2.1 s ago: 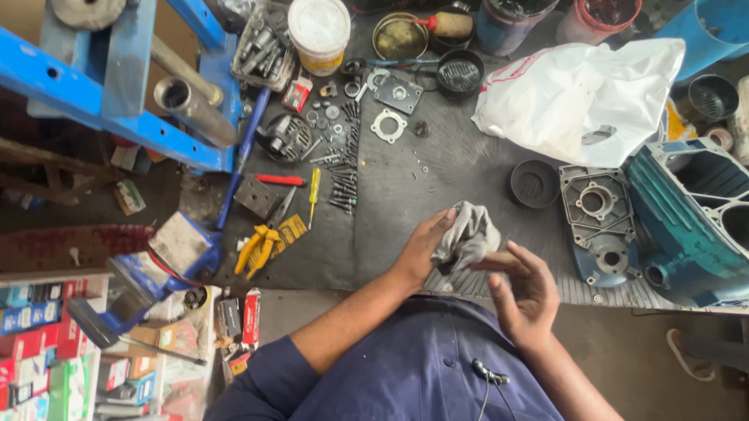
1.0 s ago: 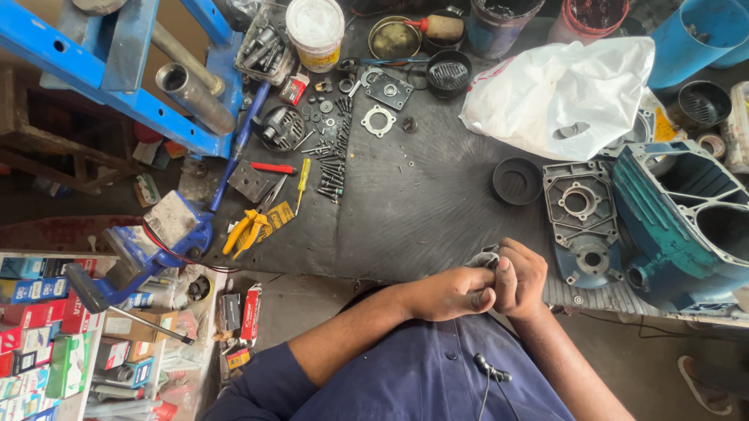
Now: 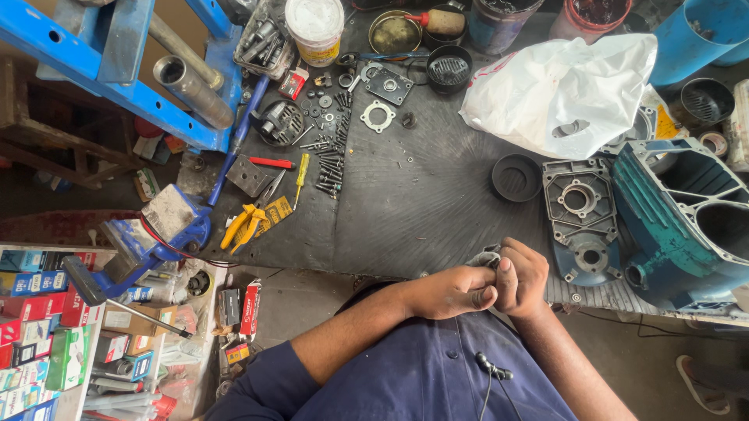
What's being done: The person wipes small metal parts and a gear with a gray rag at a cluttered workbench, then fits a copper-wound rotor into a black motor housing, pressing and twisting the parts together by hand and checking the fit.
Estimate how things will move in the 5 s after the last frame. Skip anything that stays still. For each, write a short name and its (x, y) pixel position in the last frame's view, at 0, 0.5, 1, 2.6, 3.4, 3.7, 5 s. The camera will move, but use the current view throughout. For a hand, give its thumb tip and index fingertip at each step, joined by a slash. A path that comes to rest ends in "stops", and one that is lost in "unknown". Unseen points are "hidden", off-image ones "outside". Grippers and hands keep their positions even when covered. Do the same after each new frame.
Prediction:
gray rag: (486, 258) (486, 259) (485, 257) (432, 188) (446, 249) (429, 242) (456, 242)
left hand: (490, 298)/(504, 297) (494, 296)/(501, 301) (489, 295)/(504, 301) (433, 189)/(426, 174) (624, 389)/(634, 325) unknown
right hand: (501, 258)/(508, 272) (502, 257)/(508, 272) (498, 256)/(507, 271) (498, 236)/(473, 202) (447, 234)/(445, 227) (426, 251)/(424, 221) (444, 250)/(517, 180)

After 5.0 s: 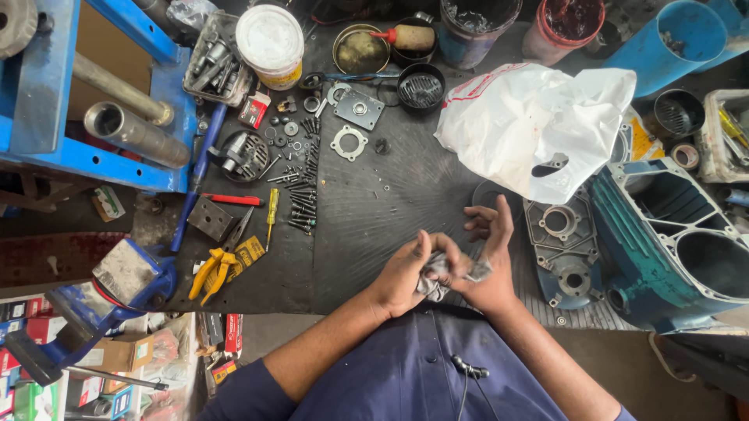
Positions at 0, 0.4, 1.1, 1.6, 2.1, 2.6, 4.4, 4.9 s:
gray rag: (442, 272) (410, 255) (398, 246) (390, 240) (352, 225) stops
white plastic bag with red print: (534, 129) (534, 129) (534, 129) (510, 138) (482, 152) (474, 171) (502, 131) (502, 131)
left hand: (417, 226)/(446, 260) (387, 211)/(413, 232) (414, 241)/(411, 230) (401, 240)/(400, 221) (420, 172)/(414, 161) (426, 257)/(429, 251) (403, 268)/(396, 266) (404, 264)/(395, 265)
right hand: (431, 276)/(500, 202) (432, 270)/(474, 214) (478, 246)/(504, 229) (468, 221)/(477, 205) (438, 242)/(430, 214) (470, 244)/(474, 226) unknown

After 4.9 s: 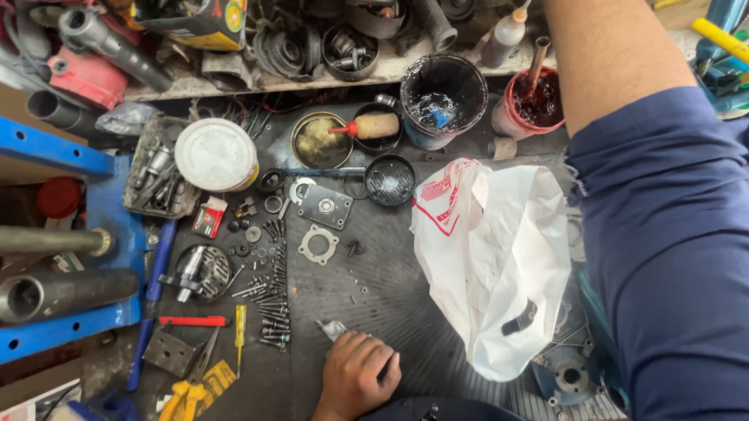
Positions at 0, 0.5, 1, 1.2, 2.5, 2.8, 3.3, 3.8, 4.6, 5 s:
gray rag: (334, 330) (334, 330) (354, 338) (348, 333) (358, 384) (325, 393) (349, 370) (327, 379) (355, 356) (450, 366)
round metal gear: hidden (543, 64) (477, 385) (442, 384) (384, 388) (388, 384) (414, 369) (421, 375) (394, 351) (405, 357)
left hand: (395, 355)/(386, 357) (397, 338)/(389, 340) (364, 356)/(365, 327) (354, 340)/(353, 322) outside/(370, 394) (305, 366)/(331, 331) (345, 339)/(339, 336) (314, 339)/(352, 316) (368, 330)/(372, 312) (372, 350)/(383, 321)

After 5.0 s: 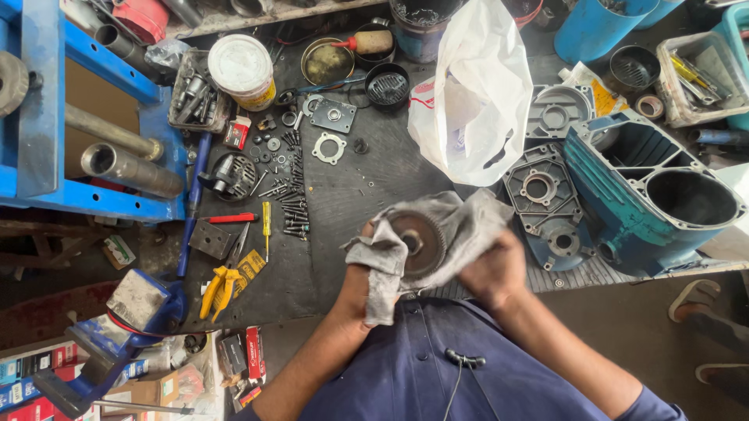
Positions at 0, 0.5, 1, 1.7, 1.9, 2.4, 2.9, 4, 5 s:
gray rag: (451, 236) (429, 232) (413, 250) (405, 252) (411, 266) (412, 261) (411, 263) (419, 248) (407, 254)
round metal gear: (412, 243) (400, 238) (405, 258) (412, 285) (415, 291) hidden hidden (429, 233) (424, 242)
left hand: (383, 240)/(392, 219) (380, 245)/(381, 227) (403, 251)/(394, 236) (404, 261)/(392, 217) (404, 259)/(398, 228) (417, 255)/(385, 206) (411, 264)/(385, 210) (415, 240)/(405, 214) (401, 232)/(412, 232)
right hand: (480, 215)/(448, 197) (452, 229)/(431, 212) (427, 278)/(414, 250) (433, 318)/(413, 271) (453, 296)/(432, 288) (425, 278)/(413, 245) (432, 275)/(420, 250) (444, 227)/(430, 216) (435, 242)/(435, 220)

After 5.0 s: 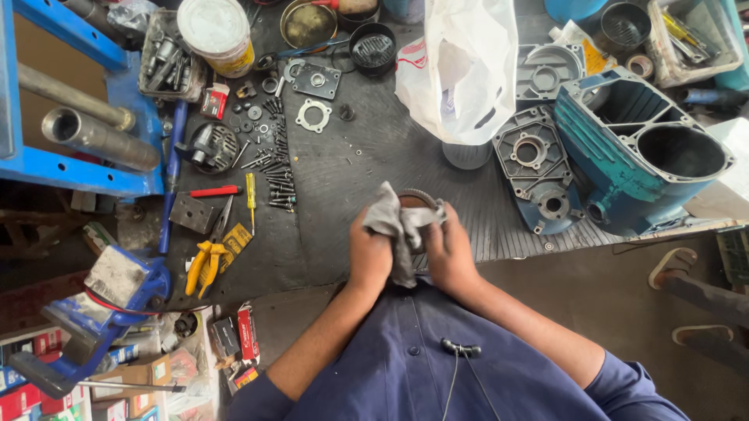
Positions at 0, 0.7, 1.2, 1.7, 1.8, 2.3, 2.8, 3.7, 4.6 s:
gray rag: (398, 226) (385, 227) (392, 251) (386, 277) (377, 282) (369, 294) (371, 311) (366, 309) (416, 253)
round metal gear: (414, 213) (399, 261) (390, 274) (382, 285) (381, 289) (378, 308) hidden hidden hidden
left hand: (392, 204)/(402, 204) (326, 205)/(359, 190) (358, 242)/(379, 254) (378, 304)/(376, 263) (380, 313)/(361, 257) (359, 316)/(368, 282) (361, 321)/(357, 308) (355, 328)/(368, 294) (414, 276)/(404, 248)
right hand: (426, 212)/(426, 190) (417, 269)/(414, 248) (397, 290)/(390, 262) (395, 286)/(403, 259) (385, 287)/(391, 271) (388, 299)/(386, 282) (379, 340)/(385, 330) (383, 328)/(376, 312) (431, 252)/(423, 254)

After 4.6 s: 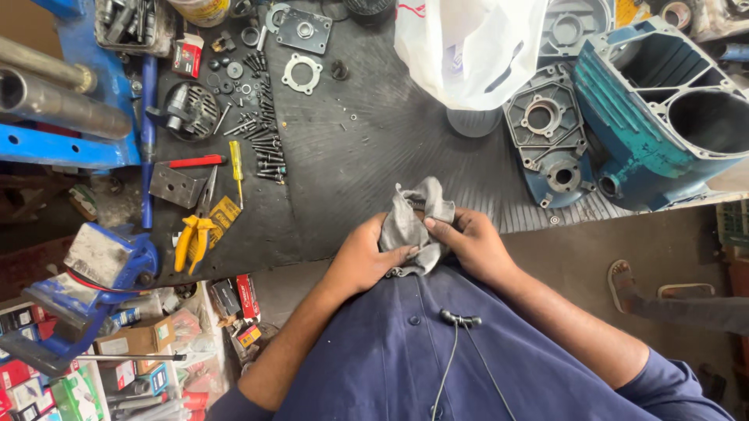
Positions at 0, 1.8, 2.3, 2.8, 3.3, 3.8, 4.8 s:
gray rag: (415, 225) (370, 161) (371, 147) (365, 159) (374, 178) (374, 190) (427, 201)
round metal gear: hidden hidden hidden hidden (343, 184) (360, 194) (405, 218)
left hand: (413, 250)/(403, 220) (359, 159)/(352, 162) unknown
right hand: (431, 224)/(422, 225) (377, 193)/(382, 179) (365, 188)/(372, 169) (369, 187)/(373, 184) (372, 198)/(367, 182) (374, 221)/(388, 190) (428, 207)/(423, 209)

